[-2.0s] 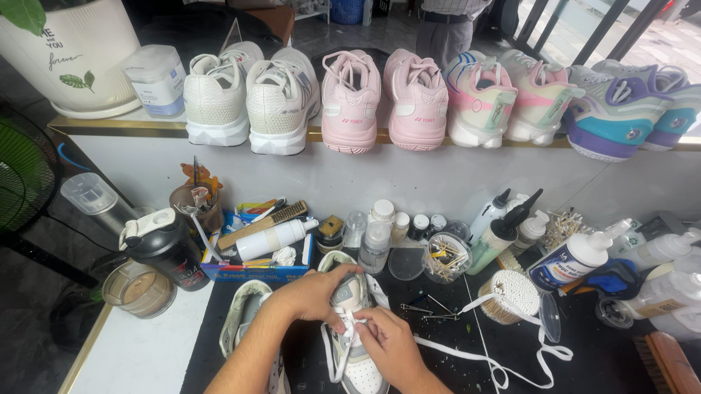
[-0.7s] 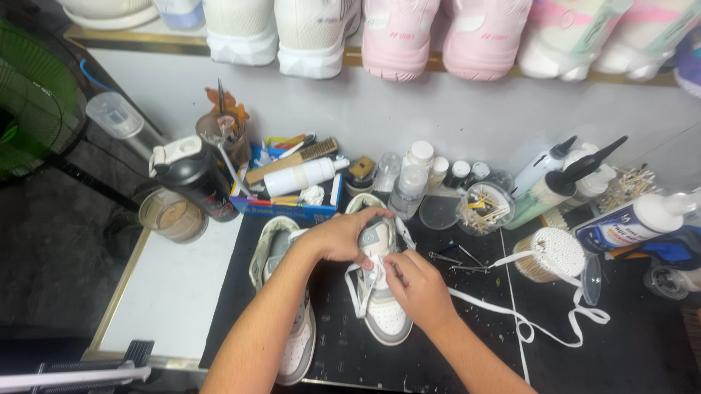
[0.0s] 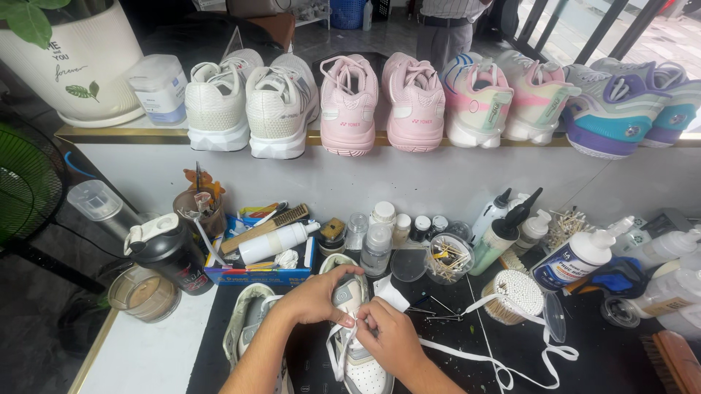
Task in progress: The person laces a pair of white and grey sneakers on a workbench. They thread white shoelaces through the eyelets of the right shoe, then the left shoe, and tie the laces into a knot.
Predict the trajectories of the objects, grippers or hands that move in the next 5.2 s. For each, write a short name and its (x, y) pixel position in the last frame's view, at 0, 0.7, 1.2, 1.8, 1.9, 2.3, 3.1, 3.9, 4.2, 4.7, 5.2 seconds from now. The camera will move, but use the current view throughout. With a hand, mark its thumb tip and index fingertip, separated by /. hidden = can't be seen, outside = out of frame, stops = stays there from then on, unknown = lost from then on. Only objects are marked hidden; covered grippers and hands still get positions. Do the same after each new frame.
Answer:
white shoelace: (348, 332) (361, 318) (367, 317) (388, 317) (385, 317) (393, 316) (350, 323) stops
left hand: (349, 330)/(360, 272) (356, 319)/(362, 273) (356, 318)/(362, 274) (351, 317)/(359, 275) (350, 316)/(358, 275) (353, 314)/(361, 274) (343, 317)/(364, 272) (348, 315)/(364, 273) (349, 314)/(361, 276) (342, 324)/(362, 272) (339, 327)/(357, 275)
right hand: (358, 325)/(362, 318) (391, 306)/(392, 306) (430, 283)/(426, 284) (493, 270)/(494, 269) (517, 268)/(517, 270) (550, 265)/(540, 274) (367, 325)/(358, 314) (363, 328)/(359, 322) (363, 325)/(359, 324) (365, 325)/(369, 317) (353, 315)/(356, 310)

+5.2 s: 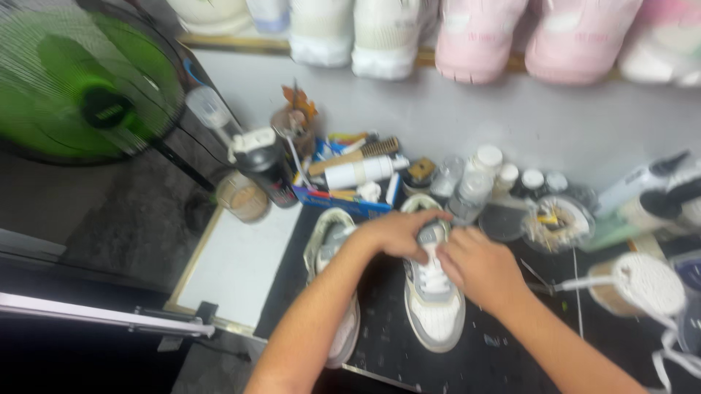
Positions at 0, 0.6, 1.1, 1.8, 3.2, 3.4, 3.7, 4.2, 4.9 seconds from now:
white shoelace: (433, 269) (440, 260) (487, 256) (486, 262) (459, 257) (458, 261) (454, 266) (454, 269) (426, 245)
left hand: (420, 265)/(448, 215) (438, 249)/(448, 210) (444, 239)/(445, 215) (479, 267)/(478, 258) (461, 259)/(449, 247) (456, 269)/(448, 254) (445, 259)/(442, 251) (442, 264)/(440, 252) (359, 206)/(362, 206)
right hand: (440, 257)/(443, 252) (449, 262)/(456, 259) (592, 235)/(620, 257) (504, 264)/(508, 257) (468, 261)/(463, 253) (465, 261)/(464, 254) (460, 261)/(459, 253) (452, 260)/(454, 249) (458, 256)/(441, 245)

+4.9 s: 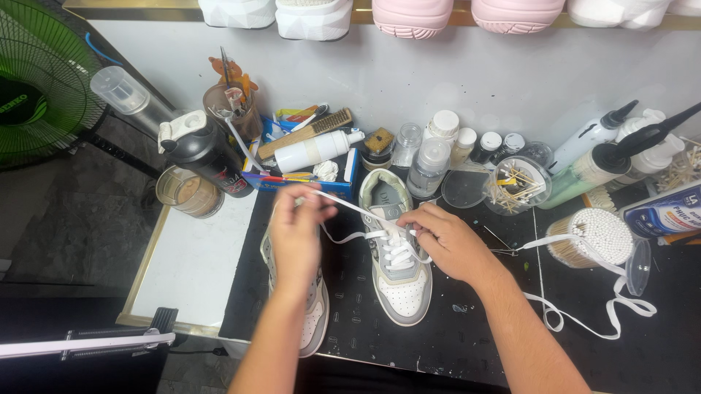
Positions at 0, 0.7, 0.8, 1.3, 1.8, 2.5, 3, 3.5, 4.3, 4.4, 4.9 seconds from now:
white shoelace: (386, 224) (374, 224) (381, 227) (397, 241) (397, 243) (400, 246) (386, 238) (384, 236) (393, 240) (390, 240) (389, 265)
left hand: (311, 192)/(315, 191) (261, 151)/(262, 153) (329, 186)/(326, 174) (396, 222)/(392, 212) (397, 214)/(389, 214) (395, 197)/(399, 212) (384, 207)/(375, 219) (321, 195)/(321, 214) (214, 268)/(226, 251) (207, 270)/(214, 255) (312, 242)/(308, 238)
right hand: (419, 232)/(402, 223) (414, 229)/(404, 223) (412, 236)/(404, 217) (375, 279)/(417, 214) (386, 277)/(418, 213) (384, 274)/(422, 215) (382, 270)/(386, 240) (405, 242)/(402, 235) (552, 200)/(552, 189) (543, 202)/(541, 189) (417, 249)/(413, 235)

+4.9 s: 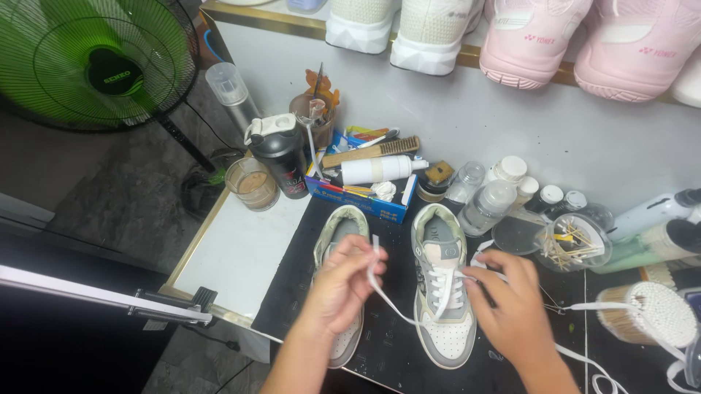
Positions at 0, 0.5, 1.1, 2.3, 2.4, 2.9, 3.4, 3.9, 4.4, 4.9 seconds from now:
white shoelace: (440, 294) (431, 281) (433, 281) (468, 258) (465, 261) (456, 278) (452, 267) (455, 260) (461, 262) (439, 270)
left hand: (368, 255)/(364, 251) (413, 268)/(413, 262) (420, 268)/(413, 271) (422, 261)/(425, 252) (421, 256)/(427, 251) (443, 239)/(452, 234) (444, 235)/(447, 243) (447, 240)/(447, 246) (458, 269)/(470, 245) (367, 186)/(373, 192)
right hand: (469, 286)/(469, 270) (437, 267)/(435, 253) (434, 269)/(431, 257) (625, 238)/(625, 234) (651, 248)/(648, 245) (486, 290)/(497, 276) (480, 269)/(475, 269) (498, 241)/(496, 243) (476, 254)/(485, 247) (534, 294)/(533, 285)

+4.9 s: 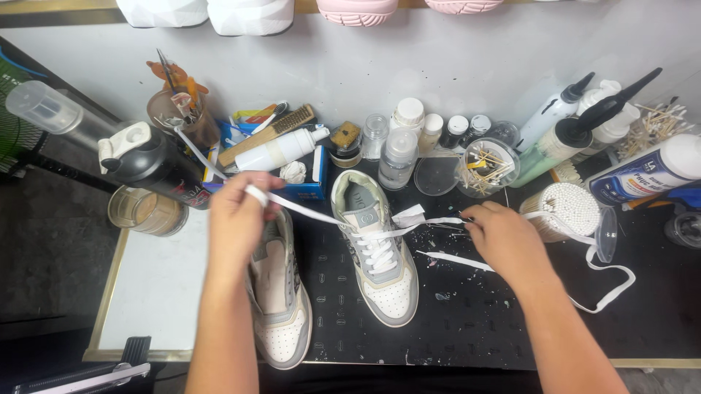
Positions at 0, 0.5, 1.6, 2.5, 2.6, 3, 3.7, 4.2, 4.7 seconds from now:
white shoelace: (370, 235) (399, 237) (390, 233) (386, 236) (385, 237) (382, 237) (375, 230) (364, 219) (366, 229)
left hand: (265, 174)/(277, 178) (396, 226)/(390, 191) (371, 234)/(375, 225) (373, 223)/(372, 214) (376, 226)/(375, 216) (376, 231)/(375, 216) (343, 203)/(341, 202) (246, 164)/(256, 165) (329, 189)/(330, 188)
right hand: (468, 226)/(467, 217) (465, 217)/(468, 217) (441, 211)/(439, 204) (400, 229)/(403, 215) (397, 229)/(401, 214) (391, 226)/(398, 217) (396, 225)/(396, 210) (398, 231)/(393, 216) (395, 233)/(385, 226)

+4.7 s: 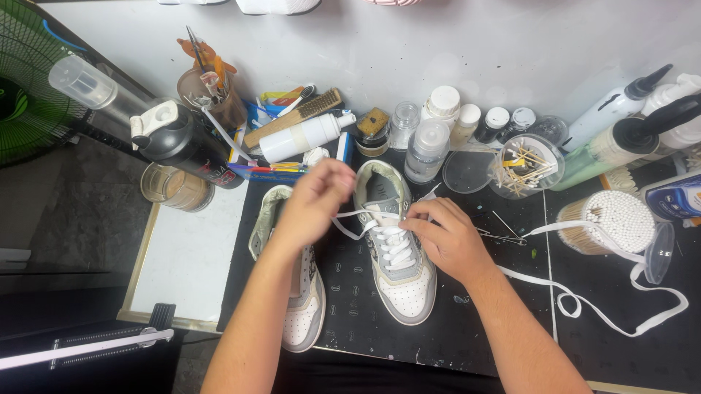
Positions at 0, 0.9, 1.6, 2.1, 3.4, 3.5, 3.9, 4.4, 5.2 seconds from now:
white shoelace: (386, 223) (392, 227) (390, 224) (389, 231) (395, 234) (395, 234) (394, 235) (390, 236) (387, 240)
left hand: (350, 179)/(351, 178) (384, 182)/(372, 189) (380, 163)/(378, 171) (405, 201)/(392, 190) (383, 232)/(379, 224) (382, 229)/(377, 223) (377, 237)/(375, 228) (375, 218)/(376, 209) (391, 209)/(387, 188)
right hand: (416, 229)/(406, 221) (408, 221)/(410, 217) (397, 240)/(406, 215) (370, 266)/(416, 201) (411, 224)/(397, 212) (409, 224)/(398, 214) (411, 222)/(402, 216) (400, 229)/(391, 220) (400, 238)/(407, 194)

